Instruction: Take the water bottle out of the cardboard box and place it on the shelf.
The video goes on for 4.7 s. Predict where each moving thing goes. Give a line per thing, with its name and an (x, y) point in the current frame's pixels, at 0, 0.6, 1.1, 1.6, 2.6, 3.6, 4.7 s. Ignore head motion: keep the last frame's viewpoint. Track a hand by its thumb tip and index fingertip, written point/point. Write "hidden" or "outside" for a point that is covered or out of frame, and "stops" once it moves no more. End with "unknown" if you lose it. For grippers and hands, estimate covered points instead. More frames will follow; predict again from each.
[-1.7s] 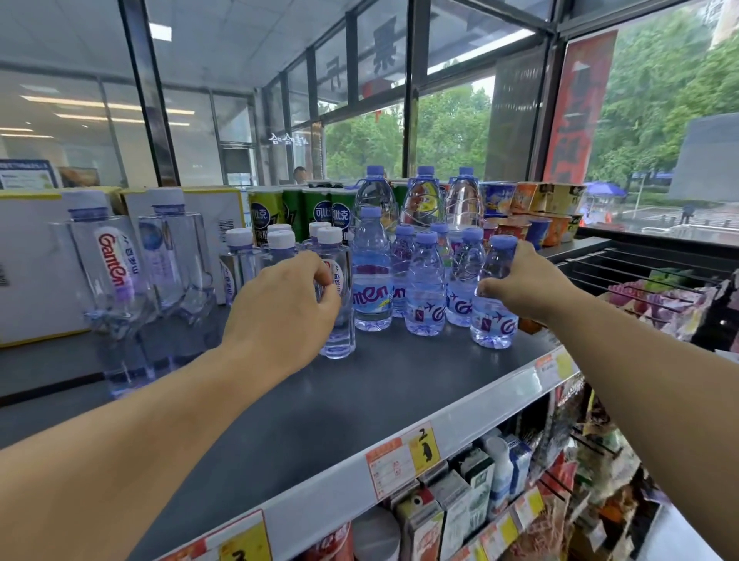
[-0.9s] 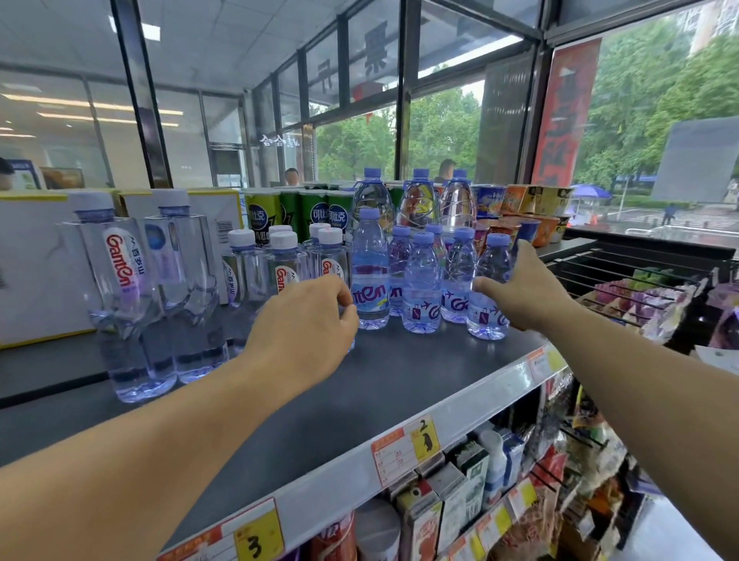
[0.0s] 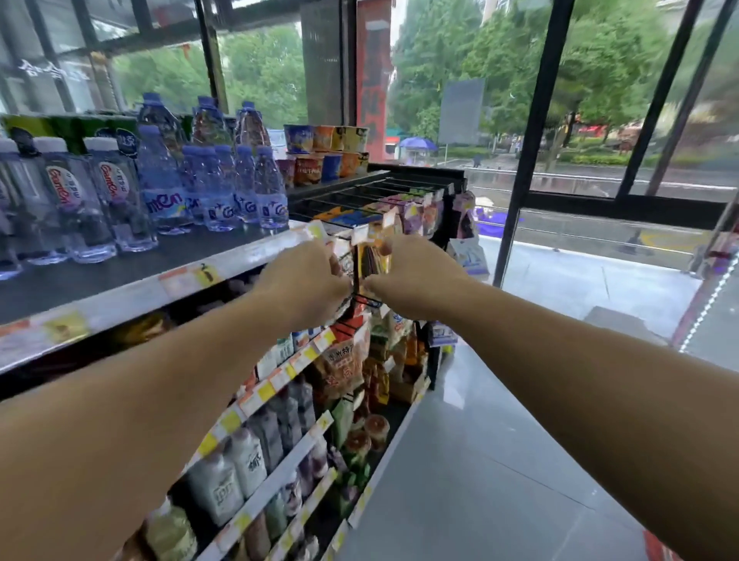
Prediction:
left hand: (352, 275)/(336, 286) (426, 442)/(414, 456) outside outside outside outside outside
right hand: (366, 275)/(380, 251) (425, 452)/(436, 436) outside outside outside outside outside

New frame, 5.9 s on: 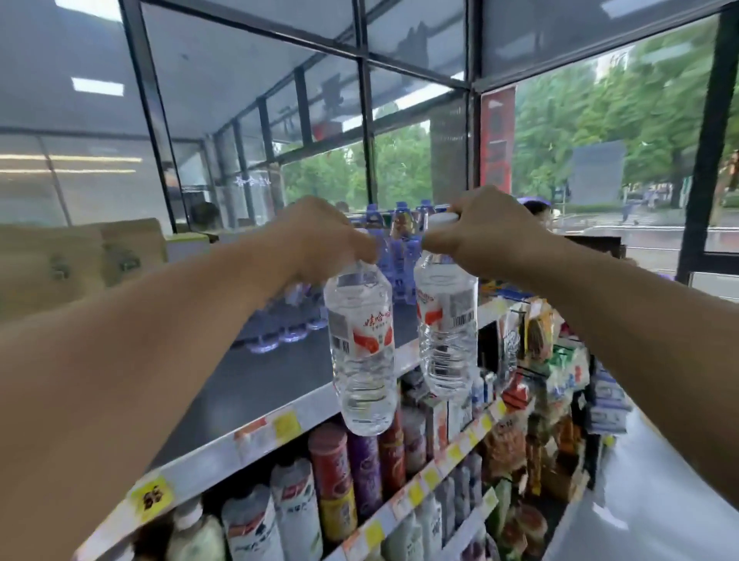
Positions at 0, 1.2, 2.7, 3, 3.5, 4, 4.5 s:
red-label Wahaha water bottle: (361, 341) (188, 321) (211, 306) (217, 305) (216, 306) (219, 308) (222, 304)
red-label Wahaha water bottle: (447, 312) (223, 308) (223, 307) (226, 306) hidden hidden hidden
left hand: (380, 248)/(351, 258) (190, 262)/(162, 277) (203, 270)/(194, 246) (206, 269)/(197, 245) (207, 231)/(194, 236) (190, 245)/(191, 248) (189, 245)/(186, 242)
right hand: (421, 238)/(443, 250) (205, 254)/(222, 262) (213, 263)/(198, 241) (223, 297)/(215, 286) (197, 337)/(208, 310) (198, 337)/(208, 309) (207, 335)/(215, 307)

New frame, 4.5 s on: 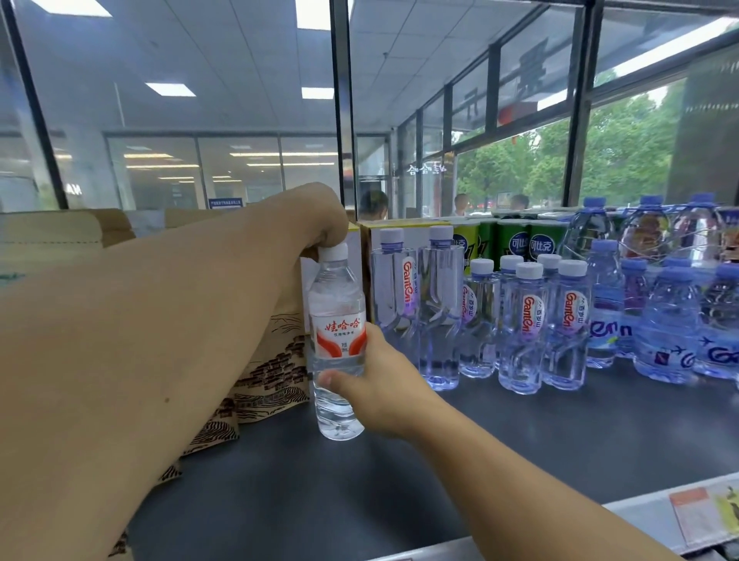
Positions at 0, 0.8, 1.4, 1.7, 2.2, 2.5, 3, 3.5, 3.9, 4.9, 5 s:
red-label Wahaha water bottle: (337, 344) (342, 344) (326, 379) stops
left hand: (326, 241)/(326, 236) (330, 224)/(336, 223) (518, 244)/(505, 267) outside unknown
right hand: (320, 372)/(340, 329) (325, 374)/(350, 338) (474, 361)/(511, 308) outside unknown

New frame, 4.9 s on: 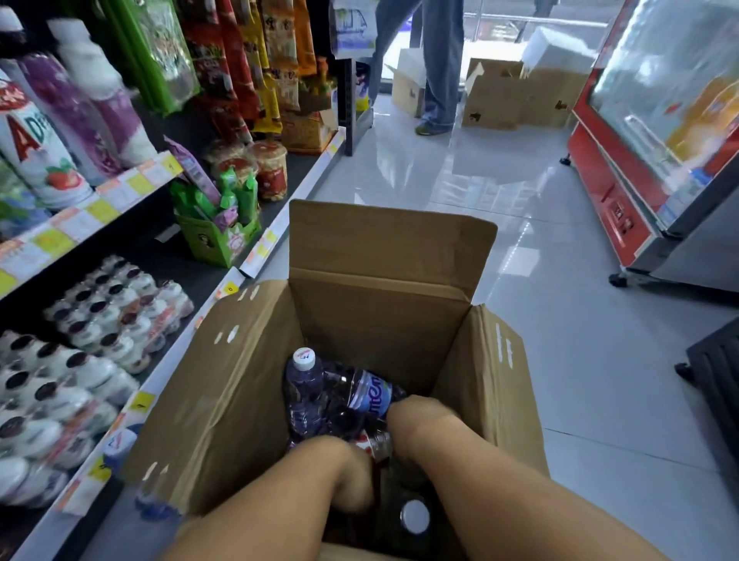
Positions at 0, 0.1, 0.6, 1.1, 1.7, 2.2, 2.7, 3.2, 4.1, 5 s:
left hand: (358, 499)/(356, 494) (359, 481)/(358, 481) (341, 346)/(325, 325) unknown
right hand: (387, 443)/(396, 423) (388, 444)/(396, 423) (368, 278)/(380, 277) unknown

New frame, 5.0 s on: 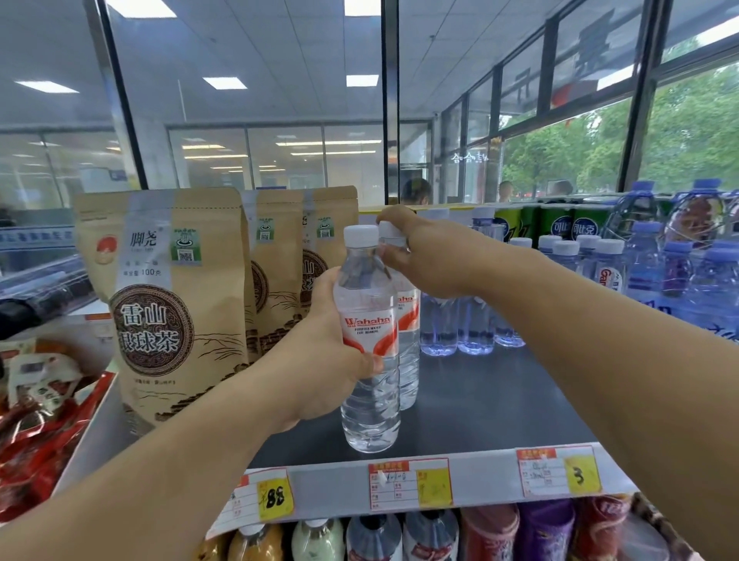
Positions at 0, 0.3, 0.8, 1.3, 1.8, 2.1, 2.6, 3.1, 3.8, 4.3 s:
red-label Wahaha water bottle: (367, 341) (367, 342) (366, 344) (340, 319) (343, 309) (338, 303) hidden hidden hidden hidden
red-label Wahaha water bottle: (404, 322) (404, 321) (406, 320) (392, 319) (389, 320) (377, 322) (345, 322) (346, 318) (365, 306) (365, 306)
left hand: (380, 367)/(351, 262) (383, 367)/(349, 265) (381, 371)/(350, 264) (363, 336)/(306, 250) (364, 327)/(317, 253) (363, 317)/(319, 258) (312, 265)/(322, 270) (353, 314)/(312, 262) (729, 520)/(721, 462) unknown
right hand: (377, 243)/(381, 215) (376, 247)/(380, 217) (374, 249)/(374, 217) (376, 262)/(384, 212) (365, 265)/(383, 215) (359, 263)/(367, 217) (322, 266)/(339, 220) (326, 254)/(352, 221) outside unknown

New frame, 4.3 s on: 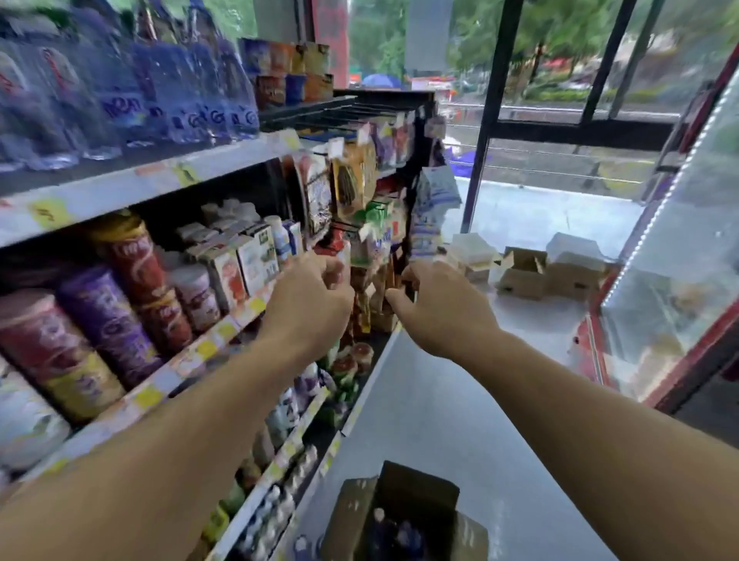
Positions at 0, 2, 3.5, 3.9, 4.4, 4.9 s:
red-label Wahaha water bottle: hidden hidden (424, 75) outside outside outside
slim white-capped Ganten bottle: (379, 534) hidden outside outside outside outside
left hand: (347, 275)/(352, 269) (391, 519)/(388, 510) (302, 2)/(257, 37) outside outside outside
right hand: (387, 285)/(406, 282) outside outside outside outside outside

